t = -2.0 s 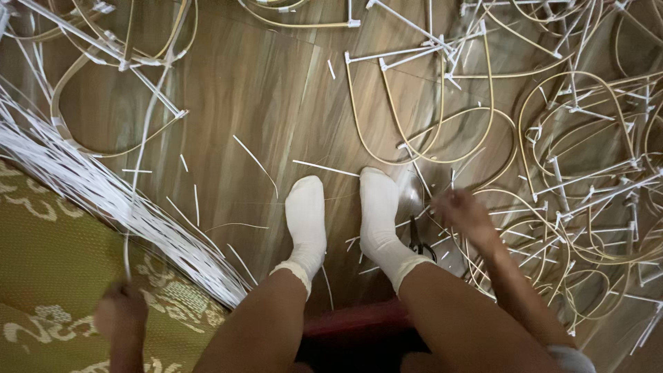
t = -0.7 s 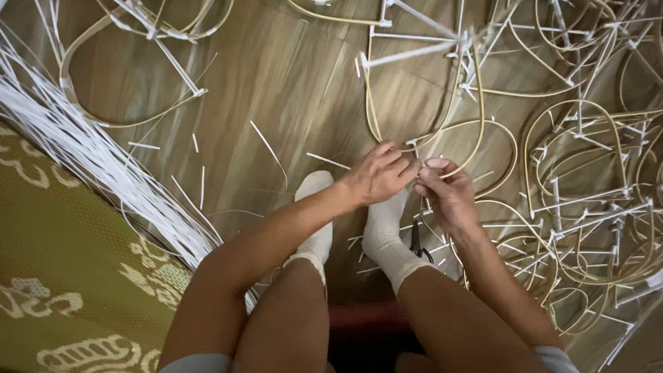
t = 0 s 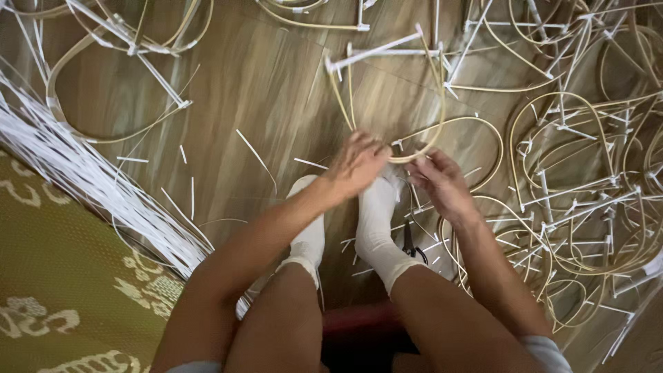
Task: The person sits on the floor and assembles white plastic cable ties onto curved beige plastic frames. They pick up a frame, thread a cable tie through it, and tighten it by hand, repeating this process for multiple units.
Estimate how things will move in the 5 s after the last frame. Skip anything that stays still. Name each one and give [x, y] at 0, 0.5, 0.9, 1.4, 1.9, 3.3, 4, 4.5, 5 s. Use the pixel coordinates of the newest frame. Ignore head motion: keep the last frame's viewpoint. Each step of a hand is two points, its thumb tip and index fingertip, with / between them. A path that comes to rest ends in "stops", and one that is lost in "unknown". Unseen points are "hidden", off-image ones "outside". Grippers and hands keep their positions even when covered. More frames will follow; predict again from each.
pair of curved beige frames with white crossbars: [388, 109] [420, 150] [409, 157] [393, 183] [362, 169] [356, 156] [348, 146] [359, 156] [361, 150]
left hand: [381, 156]/[385, 151] [405, 205]/[405, 202] [394, 201]/[392, 207] [361, 191]/[359, 205] [321, 170]/[317, 183] [346, 163]/[338, 166] [337, 151]/[323, 163] [359, 163]/[351, 167] [360, 154]/[351, 162]
right hand: [421, 160]/[416, 147] [432, 180]/[424, 170] [419, 195]/[418, 173] [420, 168]/[415, 161] [396, 163]/[393, 152] [384, 167]/[370, 147] [379, 158]/[366, 137] [381, 172]/[370, 153] [380, 166]/[367, 146]

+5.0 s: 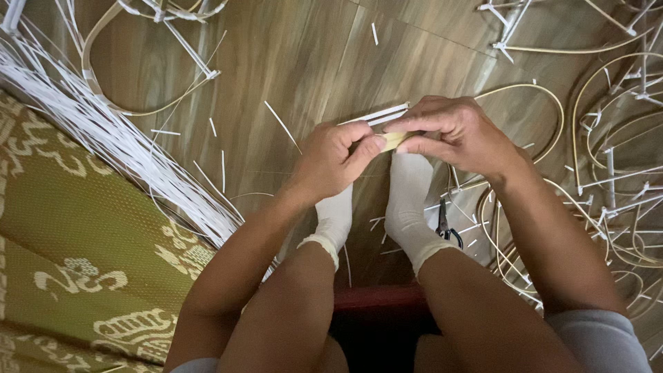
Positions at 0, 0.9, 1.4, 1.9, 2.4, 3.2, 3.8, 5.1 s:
pair of curved beige frames with white crossbars: [385, 135] [372, 132] [336, 116] [290, 116] [270, 117] [268, 117] [265, 93] outside
long white plastic tie strip: [155, 139] [155, 139] [155, 139] [155, 139] [162, 96] [200, 21] [263, 99] hidden
left hand: [381, 139]/[371, 147] [374, 139]/[363, 154] [328, 130]/[319, 152] [282, 137]/[279, 156] [266, 137]/[269, 153] [265, 136]/[268, 154] [240, 114]/[263, 141] [114, 61]/[177, 117]
right hand: [402, 152]/[388, 131] [414, 156]/[392, 115] [415, 75]/[405, 59] [276, 46]/[256, 35] [251, 56]/[237, 54] [269, 34]/[271, 31] [344, 128]/[348, 138] [321, 187]/[318, 193]

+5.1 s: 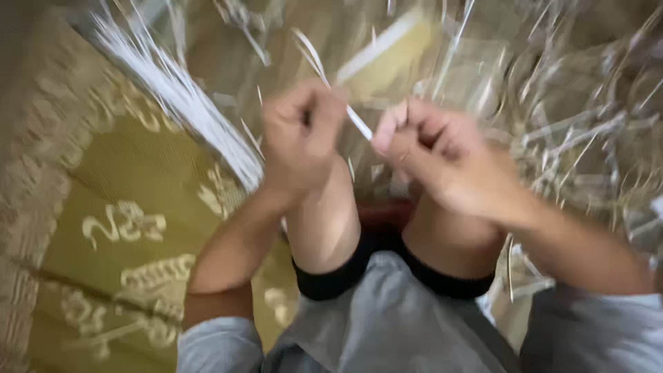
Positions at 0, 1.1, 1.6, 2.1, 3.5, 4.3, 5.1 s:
pair of curved beige frames with white crossbars: [385, 60] [285, 81] [274, 71] [355, 113] [372, 249] [378, 246] [376, 232]
long white plastic tie strip: [352, 116] [410, 188] [418, 184] [438, 218] [405, 326] [417, 322] [415, 292]
left hand: [339, 96]/[339, 119] [228, 101]/[239, 129] [207, 93]/[221, 121] [302, 131]/[311, 143] [357, 258]/[340, 269] [363, 249]/[346, 266] [355, 230]/[341, 245]
right hand: [390, 148]/[385, 154] [603, 266]/[603, 262] unknown

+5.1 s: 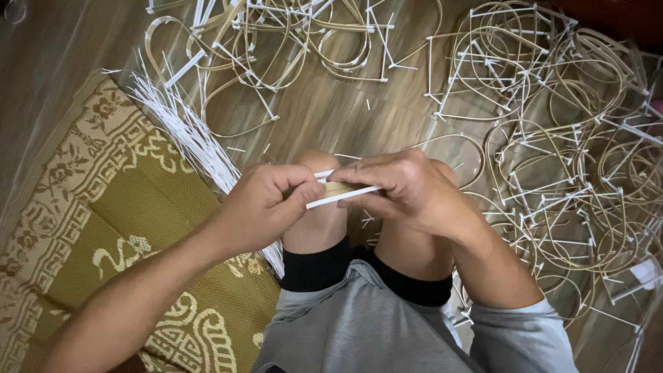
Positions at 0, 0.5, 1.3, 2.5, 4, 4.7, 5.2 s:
pair of curved beige frames with white crossbars: [337, 189] [332, 193] [189, 100] [267, 140] [308, 161] [310, 164] [304, 155]
long white plastic tie strip: [347, 195] [353, 186] [384, 130] [326, 204] [288, 201] [287, 196] [274, 180]
left hand: [318, 189]/[312, 207] [316, 193]/[306, 209] [72, 148]/[98, 167] [198, 194]/[213, 210] [267, 190]/[273, 206] [269, 192]/[275, 211] [248, 175]/[259, 191]
right hand: [351, 204]/[335, 176] [349, 209]/[335, 181] [365, 158]/[357, 126] [356, 190]/[345, 191] [301, 211]/[299, 209] [300, 205]/[303, 224] [292, 193]/[293, 206]

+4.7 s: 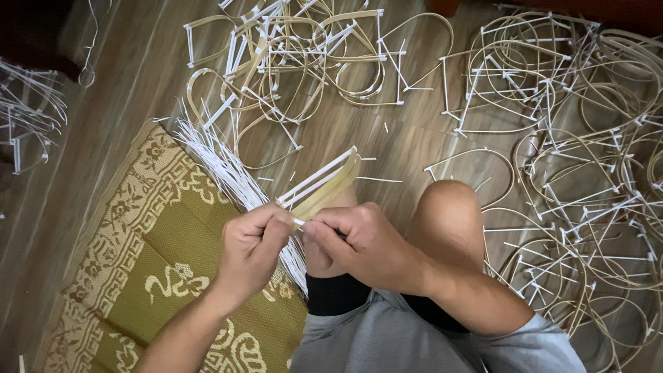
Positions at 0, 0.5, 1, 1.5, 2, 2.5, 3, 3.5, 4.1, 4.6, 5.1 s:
pair of curved beige frames with white crossbars: [321, 192] [316, 183] [363, 213] [351, 196] [353, 228] [346, 231] [342, 235] [353, 241] [355, 222] [348, 210] [353, 216]
long white plastic tie strip: [299, 222] [288, 207] [309, 201] [308, 173] [335, 214] [337, 216] [363, 191] [359, 197] [393, 205] [377, 219] [384, 239]
left hand: [285, 218]/[291, 235] [267, 203]/[277, 218] [305, 228]/[309, 246] [303, 185]/[311, 194] [332, 240]/[337, 251] [341, 244]/[343, 257] [342, 245]/[346, 257] [347, 250]/[345, 268] [338, 233]/[338, 255] [325, 222]/[332, 236] [335, 234]/[333, 255]
right hand: [309, 229]/[313, 247] [302, 219]/[304, 230] [308, 186]/[299, 184] [307, 167]/[300, 161] [370, 252]/[357, 211] [352, 248]/[337, 225] [348, 229]/[341, 223] [342, 224]/[338, 218] [355, 260]/[347, 252] [344, 263]/[340, 262] [353, 274]/[348, 273]

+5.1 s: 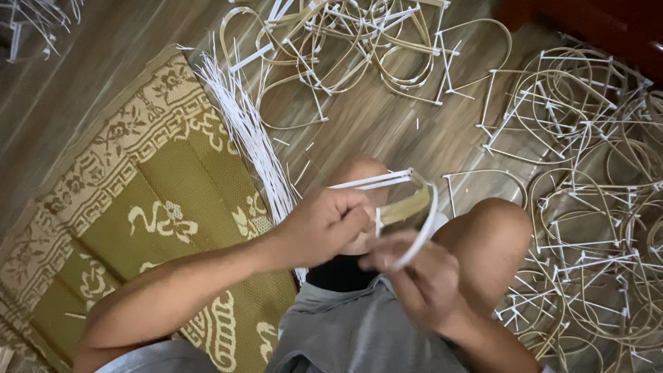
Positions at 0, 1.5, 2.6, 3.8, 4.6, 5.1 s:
pair of curved beige frames with white crossbars: [392, 202] [390, 191] [365, 153] [385, 208] [380, 210] [387, 213]
long white plastic tie strip: [423, 233] [414, 223] [367, 198] [357, 227] [347, 229] [340, 205]
left hand: [369, 216]/[360, 236] [362, 194]/[356, 210] [323, 137]/[328, 143] [351, 217]/[345, 235] [342, 220]/[334, 238] [345, 228]/[344, 241]
right hand: [380, 261]/[376, 259] [374, 254]/[369, 253] [370, 254]/[374, 238] [360, 240]/[347, 251] [358, 239]/[346, 243] [339, 185]/[333, 185]

